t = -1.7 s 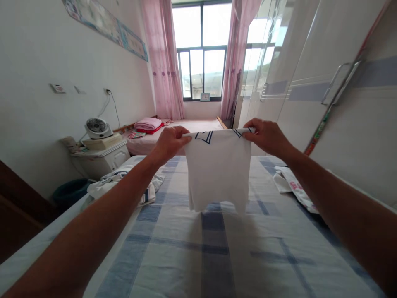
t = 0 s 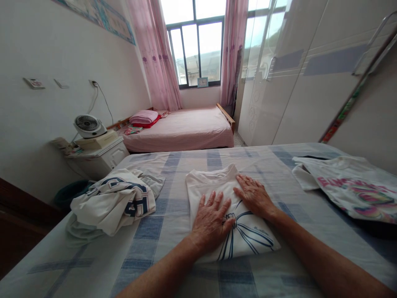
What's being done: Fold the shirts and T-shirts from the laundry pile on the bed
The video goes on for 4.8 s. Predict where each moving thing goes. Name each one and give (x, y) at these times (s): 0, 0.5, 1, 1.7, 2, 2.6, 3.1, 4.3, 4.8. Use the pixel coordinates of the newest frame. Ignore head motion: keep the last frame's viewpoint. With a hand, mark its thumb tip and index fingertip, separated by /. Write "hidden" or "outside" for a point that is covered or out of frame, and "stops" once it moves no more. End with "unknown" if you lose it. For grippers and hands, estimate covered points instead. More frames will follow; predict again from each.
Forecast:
white T-shirt with blue bow print: (228, 214) (228, 214) (228, 214) (217, 211) (214, 211) (219, 213) (217, 207) hidden (375, 194)
right hand: (236, 189)/(237, 178) (242, 183)/(242, 176) (275, 212)/(272, 207) (257, 236)/(254, 234) (244, 233)/(243, 222) (232, 222)/(238, 210) (222, 212)/(227, 205) unknown

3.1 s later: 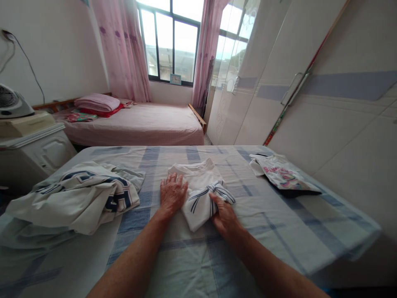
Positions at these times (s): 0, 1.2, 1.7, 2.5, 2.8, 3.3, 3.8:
white T-shirt with blue bow print: (202, 192) hidden (289, 173) stops
cream shirt with navy letters and striped sleeves: (78, 199) (78, 199) (78, 199) (78, 199) (91, 197) (99, 192) (193, 207)
left hand: (186, 182)/(183, 177) (185, 183)/(182, 179) (184, 185)/(181, 178) (163, 172)/(158, 172) (95, 168)/(84, 168) (95, 156)/(99, 157) (185, 173)/(185, 170)

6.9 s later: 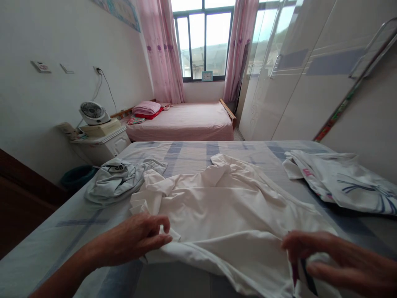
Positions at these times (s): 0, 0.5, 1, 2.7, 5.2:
cream shirt with navy letters and striped sleeves: (226, 223) (210, 220) (212, 195) (224, 199) (209, 190)
left hand: (166, 232)/(163, 238) (165, 189)/(166, 182) (163, 144)/(160, 146) (152, 189)/(157, 185) (167, 149)/(165, 150)

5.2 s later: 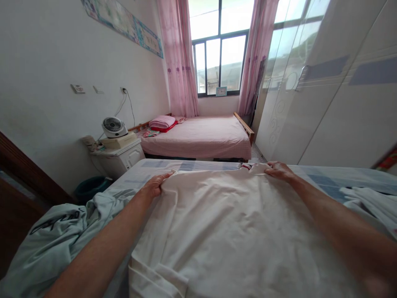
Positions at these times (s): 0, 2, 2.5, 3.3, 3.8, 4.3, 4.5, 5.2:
cream shirt with navy letters and striped sleeves: (226, 232) (264, 259) (273, 243) (270, 228) (271, 233) (261, 239) stops
left hand: (175, 173)/(173, 173) (147, 259)/(138, 266) (192, 179)/(194, 169) (183, 201)/(187, 199) (170, 191)/(174, 190) (165, 189)/(167, 196) (169, 195)/(171, 190) (161, 194)/(161, 195)

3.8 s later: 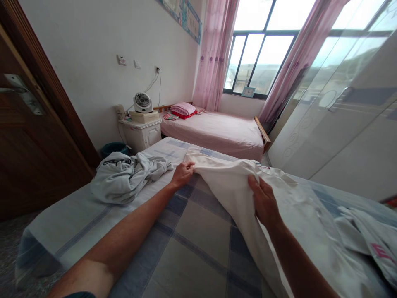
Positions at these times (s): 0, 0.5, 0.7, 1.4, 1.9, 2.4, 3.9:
cream shirt with navy letters and striped sleeves: (270, 215) (260, 218) (260, 217) (258, 218) (254, 219) (246, 223) (230, 215)
left hand: (195, 167)/(197, 167) (191, 164)/(190, 170) (192, 170)/(193, 167) (185, 168)/(185, 168) (194, 154)/(195, 151) (195, 160)/(198, 157) (143, 216)/(160, 210)
right hand: (249, 175)/(239, 171) (192, 246)/(181, 232) (195, 235)/(185, 227) (196, 236)/(184, 229) (190, 236)/(184, 235) (192, 230)/(186, 231) (273, 249)/(253, 230)

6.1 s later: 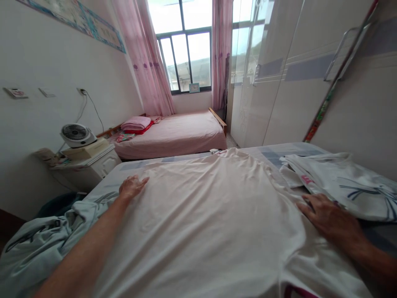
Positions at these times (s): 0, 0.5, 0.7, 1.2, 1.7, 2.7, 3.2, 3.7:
cream shirt with navy letters and striped sleeves: (208, 223) (217, 217) (215, 214) (214, 209) (210, 217) (213, 218) (209, 195) (203, 192)
left hand: (146, 179)/(141, 181) (144, 174)/(146, 171) (156, 168)/(159, 164) (151, 164)/(151, 166) (168, 175)/(170, 170) outside/(115, 296) (113, 214)/(111, 212) (128, 207)/(121, 202)

